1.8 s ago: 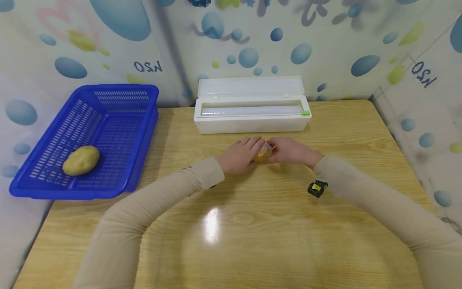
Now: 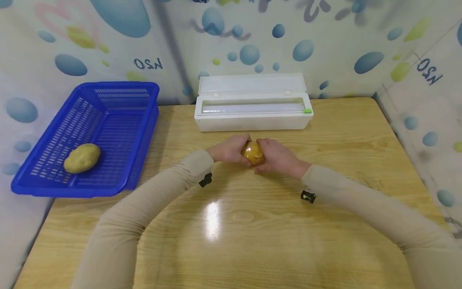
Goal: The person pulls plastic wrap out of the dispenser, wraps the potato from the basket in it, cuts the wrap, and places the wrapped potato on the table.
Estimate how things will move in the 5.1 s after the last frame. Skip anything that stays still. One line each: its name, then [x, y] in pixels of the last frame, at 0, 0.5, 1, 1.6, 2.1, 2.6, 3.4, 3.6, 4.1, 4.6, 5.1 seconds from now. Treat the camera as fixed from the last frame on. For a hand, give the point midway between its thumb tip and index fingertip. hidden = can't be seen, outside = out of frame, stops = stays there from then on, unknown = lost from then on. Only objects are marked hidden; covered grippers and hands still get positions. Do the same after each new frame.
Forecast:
orange-brown potato in plastic wrap: [253, 153] [253, 150] [251, 151] [253, 149] [253, 151] [253, 152] [252, 151] [254, 151] [297, 142] [344, 132] [345, 134]
left hand: [248, 155] [248, 153] [242, 153] [244, 152] [247, 152] [243, 151] [245, 154] [247, 152] [231, 143] [223, 147] [217, 136]
right hand: [253, 155] [250, 155] [250, 153] [253, 157] [253, 154] [256, 155] [251, 155] [251, 153] [293, 144] [340, 136] [340, 137]

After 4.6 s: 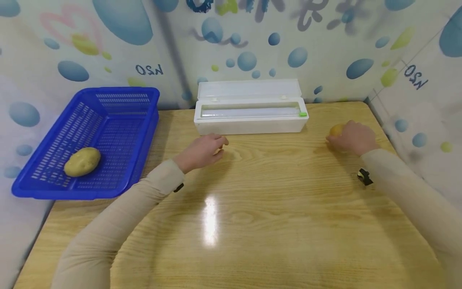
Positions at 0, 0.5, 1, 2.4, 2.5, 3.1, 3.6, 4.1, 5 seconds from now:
clear plastic wrap sheet: hidden hidden hidden [251, 113] [251, 113] [251, 112] [252, 111] [251, 109] [252, 102]
left hand: [222, 149] [216, 138] [207, 115] [207, 112] [207, 112] [206, 109] [207, 108] [205, 101] [200, 87]
right hand: [334, 138] [334, 139] [312, 118] [290, 111] [289, 111] [291, 109] [290, 107] [291, 100] [298, 84]

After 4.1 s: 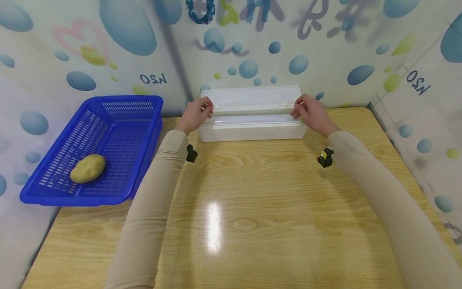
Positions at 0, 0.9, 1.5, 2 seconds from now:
clear plastic wrap sheet: [253, 116] [253, 108] [253, 101] [253, 93]
left hand: [208, 108] [202, 94] [200, 79] [198, 63]
right hand: [292, 106] [298, 90] [304, 78] [310, 63]

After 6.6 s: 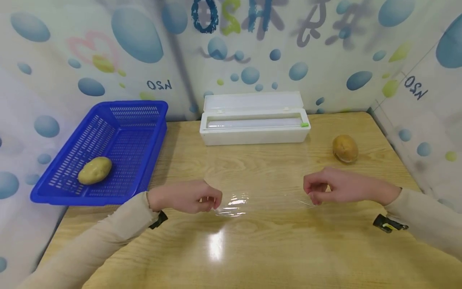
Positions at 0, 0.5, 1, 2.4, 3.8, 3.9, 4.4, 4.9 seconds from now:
yellow oval potato: [95, 170] [95, 170] [95, 170] [95, 170] [95, 170] [95, 170] [106, 161] [113, 156]
left hand: [209, 207] [206, 216] [207, 224] [198, 218] unknown
right hand: [307, 198] [299, 215] [303, 222] [306, 228] [302, 219] stops

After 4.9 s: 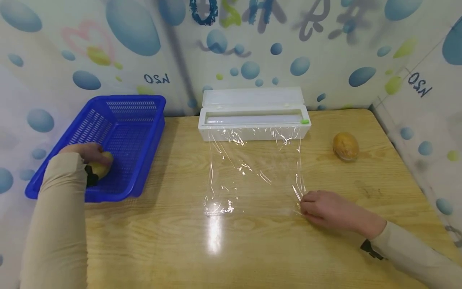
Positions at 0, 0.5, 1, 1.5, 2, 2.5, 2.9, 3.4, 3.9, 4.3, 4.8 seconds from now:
yellow oval potato: [108, 153] [114, 149] [138, 131] [184, 133] [243, 155] [258, 165] [259, 169] stops
right hand: [301, 216] [299, 210] [299, 207] [299, 204] [301, 204] [300, 204] [301, 205] [301, 205] [302, 205] [302, 201] [304, 191]

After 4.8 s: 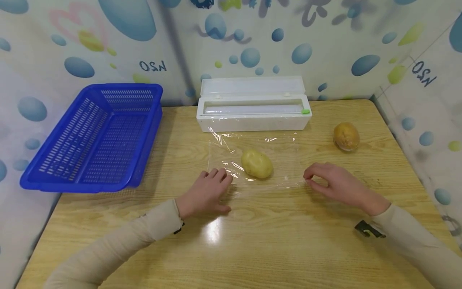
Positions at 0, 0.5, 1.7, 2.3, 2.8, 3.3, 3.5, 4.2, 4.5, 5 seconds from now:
yellow oval potato: [257, 164] [257, 164] [259, 154] stops
clear plastic wrap sheet: [256, 157] [256, 154] [256, 144] [256, 143] [256, 143] [256, 143] [256, 144] [256, 144] [256, 143] [257, 140]
left hand: [226, 197] [210, 190] [198, 167] [202, 152] [208, 143] [213, 150] [214, 152] [217, 155] [244, 156] [249, 156]
right hand: [304, 182] [308, 178] [311, 166] [307, 151] [301, 143] [295, 153] [291, 155] [287, 156] [271, 162] [265, 159]

